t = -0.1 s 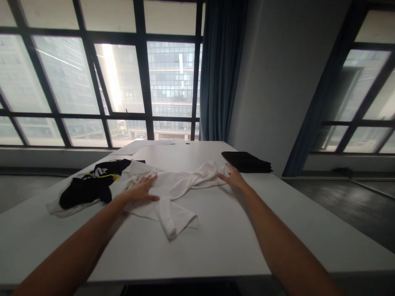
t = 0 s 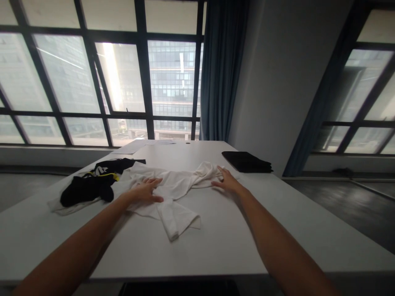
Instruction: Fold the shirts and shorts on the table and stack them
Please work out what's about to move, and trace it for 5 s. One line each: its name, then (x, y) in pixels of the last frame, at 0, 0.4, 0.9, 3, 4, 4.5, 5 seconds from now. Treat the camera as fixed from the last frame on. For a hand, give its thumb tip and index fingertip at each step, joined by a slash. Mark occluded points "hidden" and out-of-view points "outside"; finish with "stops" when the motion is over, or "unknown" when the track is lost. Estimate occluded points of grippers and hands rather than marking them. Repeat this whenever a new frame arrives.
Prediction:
white T-shirt: (173, 191) (168, 167) (111, 172) (98, 167) stops
black T-shirt with pink print: (247, 160) (247, 160) (247, 160) (180, 196) (182, 190) (188, 184) hidden
left hand: (160, 197)/(160, 177) (152, 160)/(158, 157) (123, 177)/(119, 167) (155, 172)/(157, 172) (140, 161)/(137, 154) (155, 178)/(158, 177) (129, 162)/(130, 160)
right hand: (214, 182)/(218, 167) (217, 170)/(214, 164) (215, 182)/(217, 175) (207, 176)/(206, 172) (209, 171)/(207, 175) (220, 172)/(221, 171) unknown

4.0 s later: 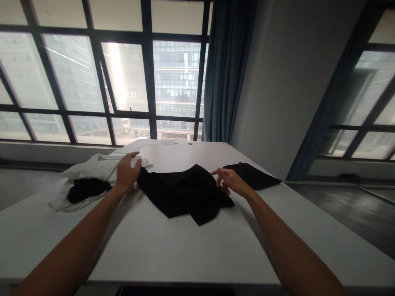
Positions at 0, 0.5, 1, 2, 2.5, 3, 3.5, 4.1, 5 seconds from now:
black T-shirt with pink print: (184, 192) (190, 186) hidden hidden (79, 188) stops
black Nike T-shirt: (254, 176) (254, 176) (254, 176) (257, 174) (254, 174) (213, 184) (198, 188) (193, 190) (186, 199)
left hand: (143, 161)/(140, 155) (158, 180)/(160, 178) (132, 162)/(133, 160) unknown
right hand: (213, 175)/(210, 178) (224, 176)/(224, 174) unknown

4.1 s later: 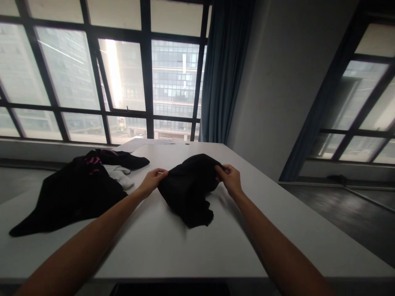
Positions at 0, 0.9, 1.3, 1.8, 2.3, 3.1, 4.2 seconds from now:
black Nike T-shirt: (190, 187) (184, 197) (197, 193) (193, 188) (186, 179) (195, 169) (197, 203)
left hand: (170, 172)/(168, 174) (154, 175)/(153, 168) (179, 188)/(187, 181) unknown
right hand: (215, 167)/(218, 167) (232, 176)/(233, 174) (226, 183)/(220, 180) (219, 176)/(217, 176) (208, 184)/(210, 165) (227, 132)/(230, 131) (227, 192)/(228, 185)

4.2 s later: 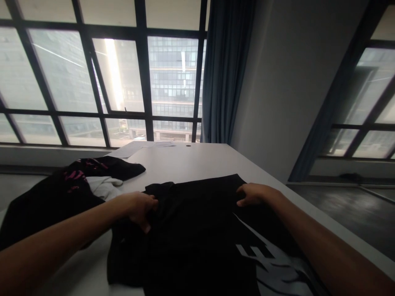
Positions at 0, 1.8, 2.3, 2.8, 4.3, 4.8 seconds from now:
black Nike T-shirt: (201, 234) (193, 196) (195, 197) (187, 202) (199, 201) (194, 208)
left hand: (142, 232)/(157, 208) (128, 245)/(150, 209) (119, 217)/(136, 203) (126, 229)/(139, 226) unknown
right hand: (238, 209)/(237, 197) (232, 198)/(230, 193) (275, 209)/(257, 198) (276, 221)/(259, 207) (264, 200)/(261, 195) (266, 197)/(263, 191)

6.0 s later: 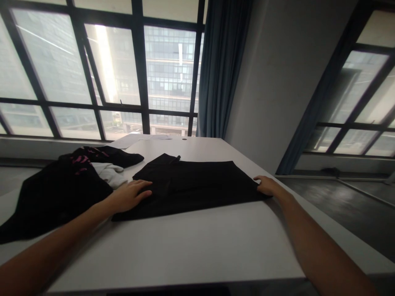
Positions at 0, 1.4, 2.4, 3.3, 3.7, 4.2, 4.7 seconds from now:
black Nike T-shirt: (191, 187) (190, 189) (197, 205) (193, 199) (193, 200) (197, 202) (194, 203)
left hand: (148, 190)/(150, 183) (150, 205)/(152, 186) (165, 163)/(165, 158) (145, 177)/(149, 179) (146, 181)/(143, 193) (141, 208)/(152, 186) (153, 176)/(152, 176)
right hand: (260, 189)/(253, 181) (236, 190)/(237, 183) (242, 180)/(242, 175) (251, 182)/(244, 175) (249, 183)/(243, 178) (257, 182)/(253, 180) (245, 183)/(245, 182)

